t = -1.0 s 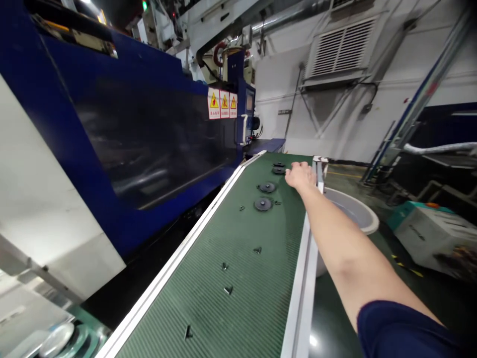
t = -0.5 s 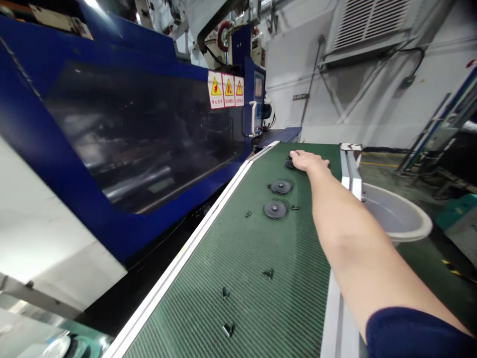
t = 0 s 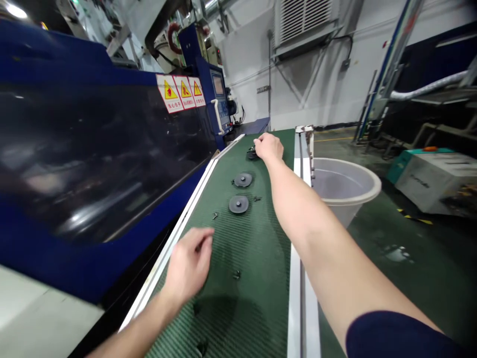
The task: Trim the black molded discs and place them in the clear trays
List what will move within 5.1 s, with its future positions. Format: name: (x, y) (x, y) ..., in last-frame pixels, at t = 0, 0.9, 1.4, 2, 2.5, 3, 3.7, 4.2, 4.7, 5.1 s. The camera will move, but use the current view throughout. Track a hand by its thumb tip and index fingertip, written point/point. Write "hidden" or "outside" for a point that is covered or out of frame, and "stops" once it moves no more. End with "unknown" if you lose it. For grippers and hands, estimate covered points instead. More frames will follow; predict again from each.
black molded disc: (252, 156) (249, 156) (223, 161) hidden hidden hidden hidden hidden hidden hidden
black molded disc: (255, 148) (253, 139) outside hidden hidden hidden hidden hidden hidden hidden
right hand: (255, 141)/(256, 143) (256, 140)/(256, 131) (229, 159)/(233, 150) unknown

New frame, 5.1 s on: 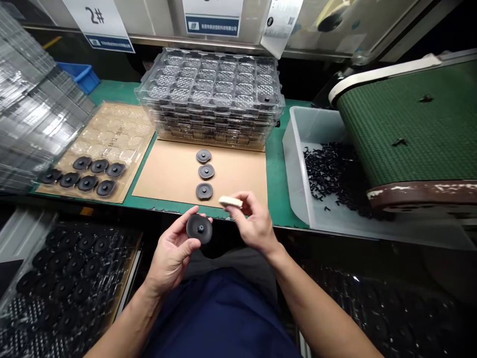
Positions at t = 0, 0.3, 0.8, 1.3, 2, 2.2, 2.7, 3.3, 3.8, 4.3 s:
black molded disc: (199, 229) (200, 229) (196, 238) (195, 246) (197, 246) (198, 249) (197, 237) (196, 246) (195, 243) (187, 224)
cream wedge-shaped trimming pad: (230, 202) (218, 239) (220, 229) (217, 239) (218, 234) (215, 230) (216, 236) (212, 232) stops
left hand: (201, 238)/(196, 208) (206, 243)/(195, 209) (196, 251)/(193, 214) (184, 233)/(198, 222) (187, 234)/(200, 225) (191, 234)/(205, 226) (189, 233)/(195, 217) (189, 230)/(202, 231) (189, 229)/(201, 229) (184, 225)/(185, 208)
right hand: (231, 204)/(231, 202) (216, 236)/(217, 245) (218, 240)/(219, 250) (213, 243)/(211, 248) (216, 241)/(218, 249) (215, 240)/(213, 245) (211, 240)/(209, 245) (209, 236)/(205, 239) (205, 236)/(202, 237) (203, 230)/(210, 241)

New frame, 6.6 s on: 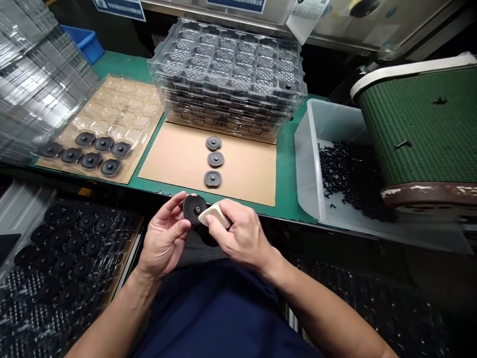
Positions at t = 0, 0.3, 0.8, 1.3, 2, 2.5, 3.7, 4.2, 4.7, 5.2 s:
black molded disc: (195, 210) (198, 222) (200, 217) (211, 218) (199, 236) (176, 311) (150, 243) outside hidden hidden
cream wedge-shaped trimming pad: (213, 216) (213, 210) (229, 217) (222, 236) (214, 255) hidden hidden hidden (189, 247) (220, 249)
left hand: (194, 219)/(186, 194) (190, 221)/(193, 202) (189, 220)/(194, 198) (213, 215)/(211, 198) (202, 219)/(206, 218) (126, 330)/(172, 263) (144, 243)/(147, 241) outside (72, 252)/(74, 249) (217, 187)/(212, 170)
right hand: (210, 214)/(219, 225) (211, 213)/(215, 219) (226, 210)/(220, 211) (220, 218)/(221, 232) (207, 236)/(216, 250) (193, 313)/(209, 324) unknown

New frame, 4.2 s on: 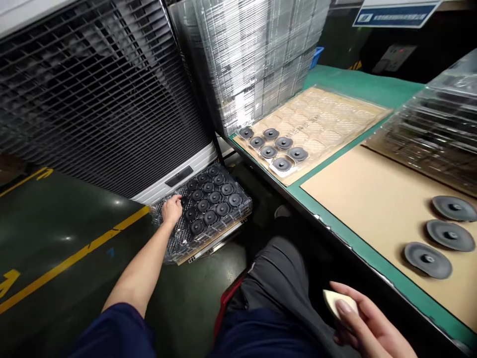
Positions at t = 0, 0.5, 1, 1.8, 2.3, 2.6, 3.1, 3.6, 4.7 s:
black molded disc: (428, 260) (428, 260) (432, 260) (431, 357) outside outside outside outside (442, 352)
cream wedge-shaped trimming pad: hidden (354, 319) outside outside outside hidden hidden outside outside
left hand: (186, 193)/(184, 198) (228, 208)/(227, 206) (461, 286)/(472, 255) outside/(471, 338) outside outside outside outside outside

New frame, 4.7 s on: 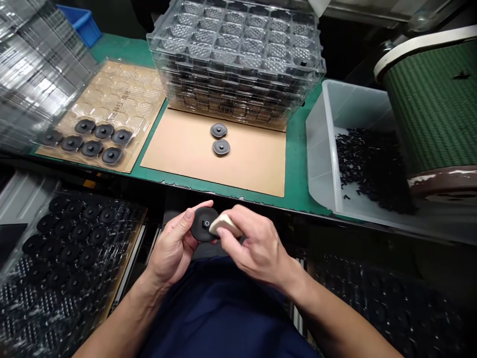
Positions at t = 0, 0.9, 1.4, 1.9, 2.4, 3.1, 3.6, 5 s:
black molded disc: (205, 224) (208, 224) (210, 232) (207, 228) (206, 212) (210, 229) (207, 211) (202, 218)
cream wedge-shaped trimming pad: (224, 226) (227, 221) (218, 219) (219, 219) (223, 213) (218, 215) (221, 220) (218, 209)
left hand: (196, 207)/(210, 203) (201, 206)/(214, 204) (207, 211)/(220, 228) (203, 209)/(216, 211) (201, 214)/(199, 195) (202, 216)/(213, 213) (205, 217)/(200, 194) (195, 220)/(197, 198)
right hand: (224, 227)/(225, 236) (227, 222)/(228, 232) (222, 223)/(214, 221) (219, 221)/(216, 227) (219, 212)/(223, 222) (218, 217)/(215, 220) (217, 215)/(223, 225) (218, 211)/(220, 220)

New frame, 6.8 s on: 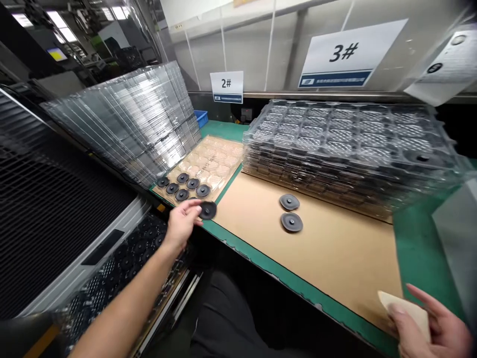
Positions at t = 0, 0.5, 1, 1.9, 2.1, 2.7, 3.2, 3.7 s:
black molded disc: (207, 210) (174, 171) stops
black molded disc: (291, 223) (291, 223) (291, 223) (309, 330) (305, 348) (282, 342) (268, 338) (261, 314)
cream wedge-shaped trimming pad: hidden hidden (375, 298) hidden hidden (290, 333) outside outside
left hand: (202, 206)/(200, 201) (171, 166)/(170, 165) (225, 179)/(225, 181) (329, 336)/(320, 321) outside/(310, 318) outside (280, 320)/(293, 335) (256, 282)/(279, 310)

